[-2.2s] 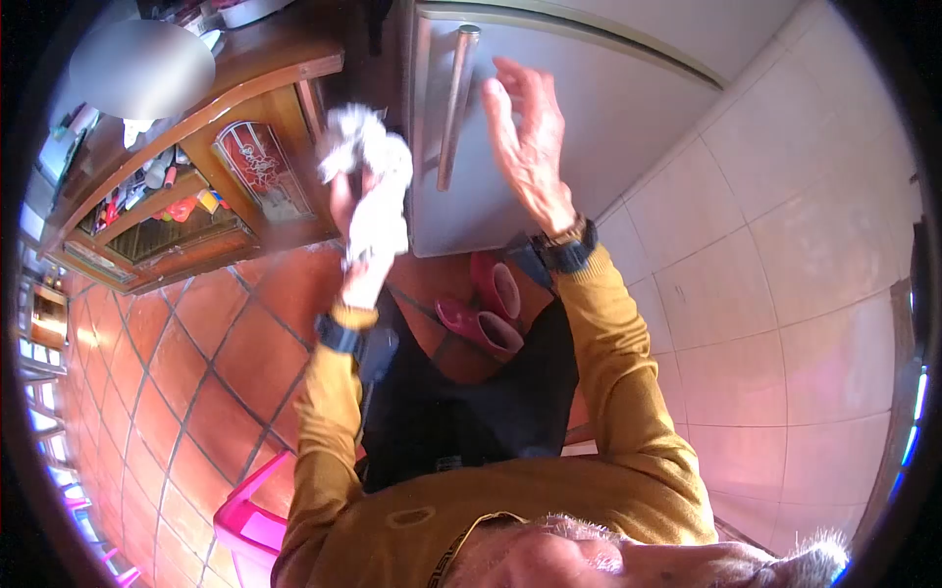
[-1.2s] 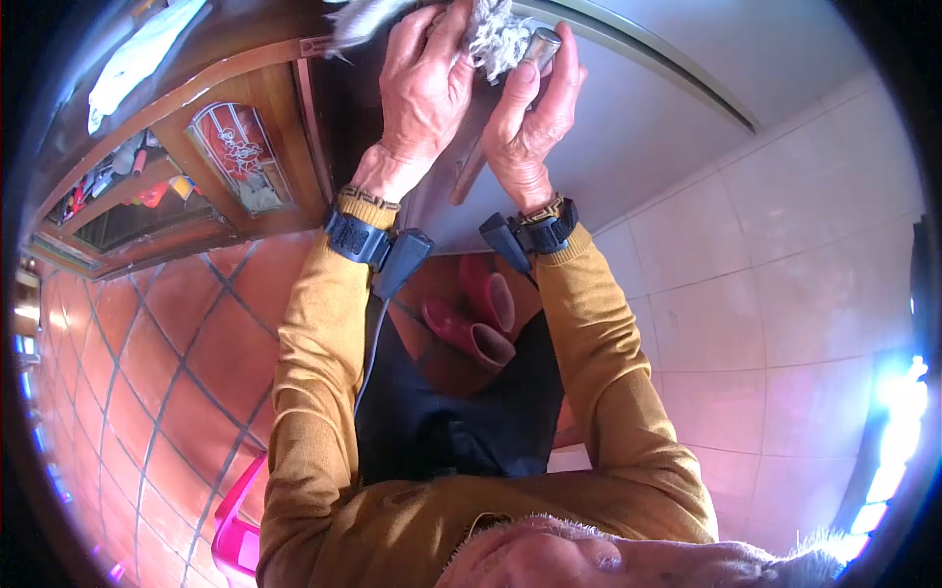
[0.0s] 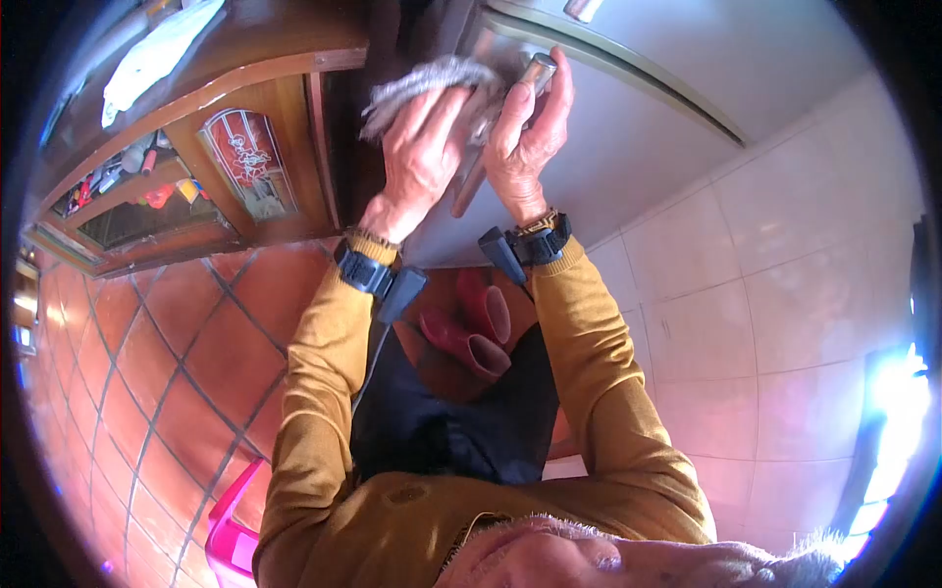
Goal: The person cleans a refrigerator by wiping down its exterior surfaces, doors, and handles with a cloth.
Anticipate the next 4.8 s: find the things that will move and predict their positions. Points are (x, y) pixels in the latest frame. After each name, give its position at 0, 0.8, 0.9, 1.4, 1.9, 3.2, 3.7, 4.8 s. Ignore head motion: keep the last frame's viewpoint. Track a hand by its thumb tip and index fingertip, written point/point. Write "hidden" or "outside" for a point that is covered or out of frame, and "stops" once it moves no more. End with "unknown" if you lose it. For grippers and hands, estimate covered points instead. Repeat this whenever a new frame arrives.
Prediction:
white cleaning cloth: (442, 81) (440, 59) (441, 92) (445, 106) (437, 90) (410, 222) (401, 262) (414, 165)
left hand: (452, 123)/(463, 90) (455, 100)/(471, 70) (445, 125)/(460, 96) (440, 129)/(456, 96) (440, 121)/(456, 83) (415, 235)/(400, 216) (398, 253)/(403, 252) (428, 186)/(427, 159)

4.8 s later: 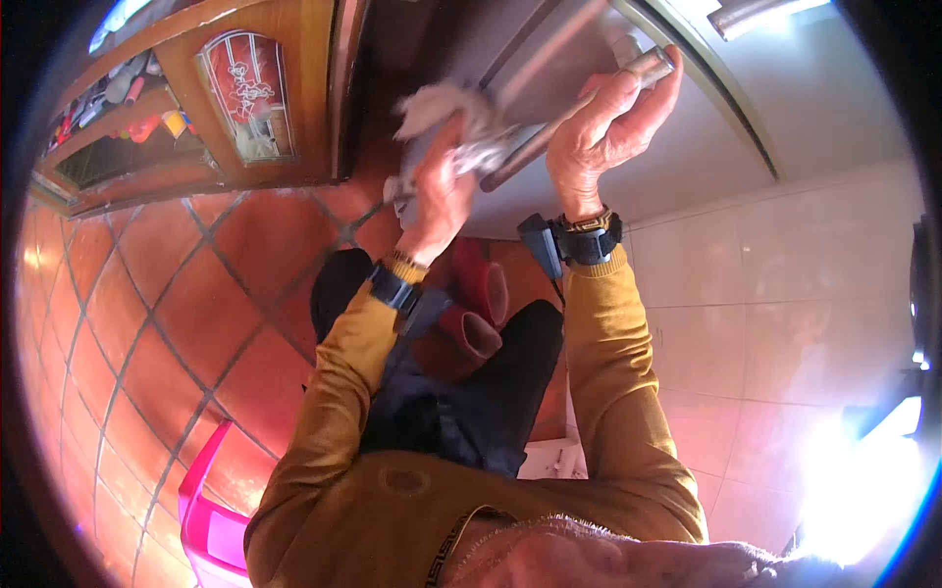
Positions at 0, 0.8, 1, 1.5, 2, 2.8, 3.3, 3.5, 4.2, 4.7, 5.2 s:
white cleaning cloth: (449, 125) (513, 29) (483, 52) (414, 179) outside outside outside (477, 0) (408, 154) (462, 47) (443, 142)
left hand: (460, 151)/(466, 121) (524, 46)/(533, 31) (481, 79)/(488, 74) (416, 171)/(418, 154) (497, 7)/(504, 8) (486, 7)/(494, 2) (488, 6)/outside (477, 26)/(480, 26) (416, 157)/(414, 150) (471, 52)/(485, 59) (472, 164)/(469, 139)

